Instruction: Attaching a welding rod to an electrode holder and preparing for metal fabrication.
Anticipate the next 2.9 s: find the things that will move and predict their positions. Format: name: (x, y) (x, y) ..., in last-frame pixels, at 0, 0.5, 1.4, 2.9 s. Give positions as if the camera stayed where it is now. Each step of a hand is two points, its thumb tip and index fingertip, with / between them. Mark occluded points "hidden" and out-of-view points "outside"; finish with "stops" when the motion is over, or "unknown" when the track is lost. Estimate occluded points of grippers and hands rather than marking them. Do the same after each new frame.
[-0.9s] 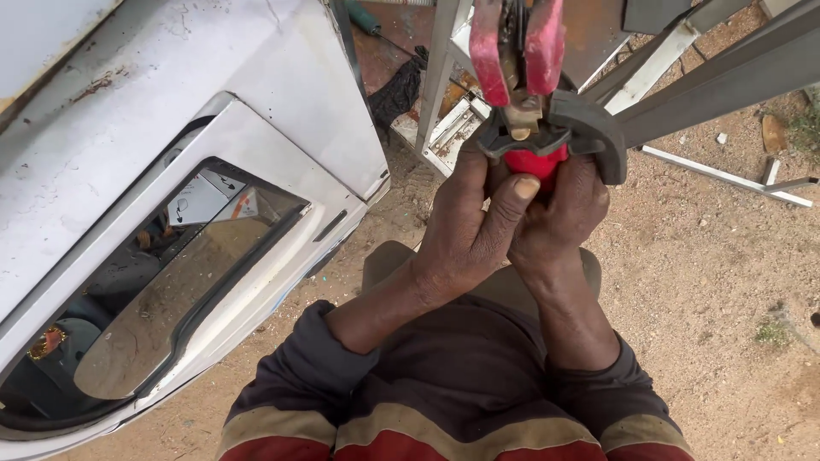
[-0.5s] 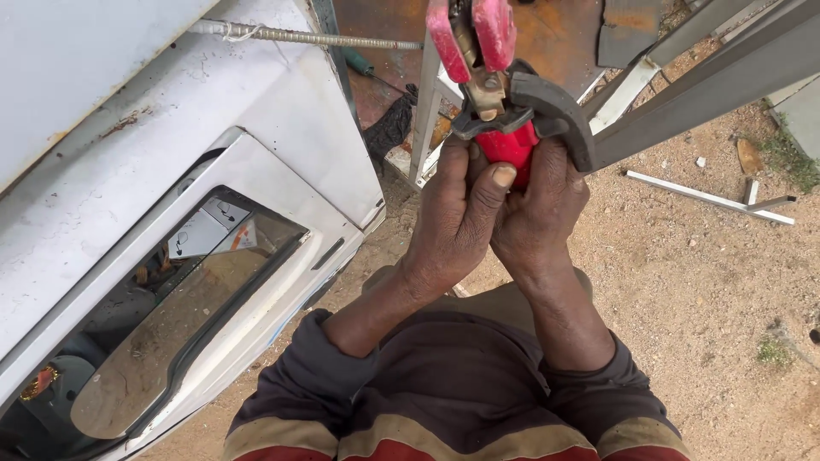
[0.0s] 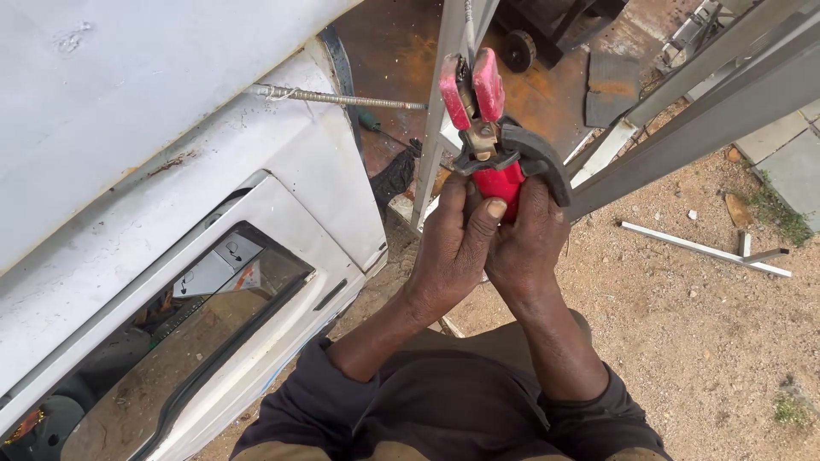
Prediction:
red electrode holder with welding rod: (484, 141) (489, 141) (493, 159) (489, 136)
right hand: (477, 189)/(513, 175) (475, 189)/(515, 175) (479, 187)/(521, 160) (474, 180)/(514, 171)

